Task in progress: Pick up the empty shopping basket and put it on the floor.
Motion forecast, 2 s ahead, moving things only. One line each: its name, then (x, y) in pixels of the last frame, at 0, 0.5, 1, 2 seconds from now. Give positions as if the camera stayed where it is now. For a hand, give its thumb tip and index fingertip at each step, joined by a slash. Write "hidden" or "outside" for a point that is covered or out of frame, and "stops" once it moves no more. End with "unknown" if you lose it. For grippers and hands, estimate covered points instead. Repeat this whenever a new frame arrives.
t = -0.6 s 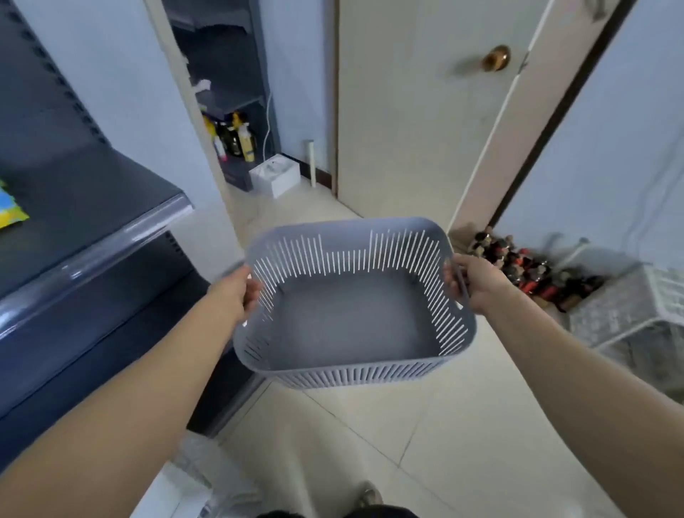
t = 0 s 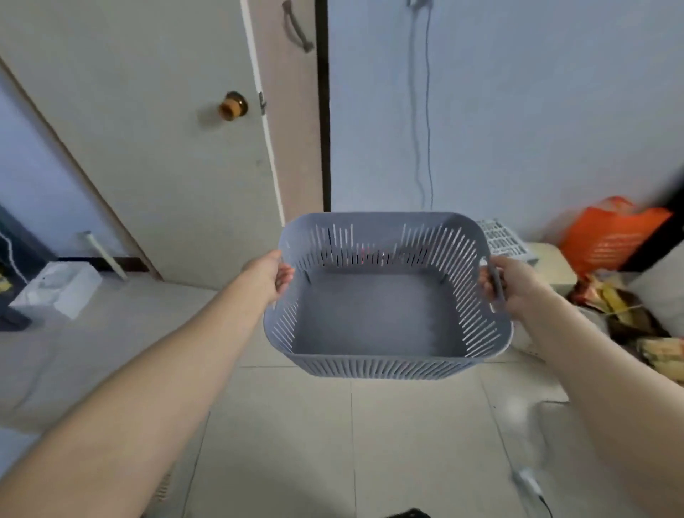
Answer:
gray slotted plastic basket: (386, 298) (479, 224) (515, 178) (504, 202)
left hand: (280, 253)/(286, 265) (398, 186)/(406, 195) (452, 147)/(458, 152) (455, 187)/(462, 191)
right hand: (487, 259)/(483, 269) (567, 196)/(561, 203) (589, 159)/(582, 164) (549, 189)/(543, 196)

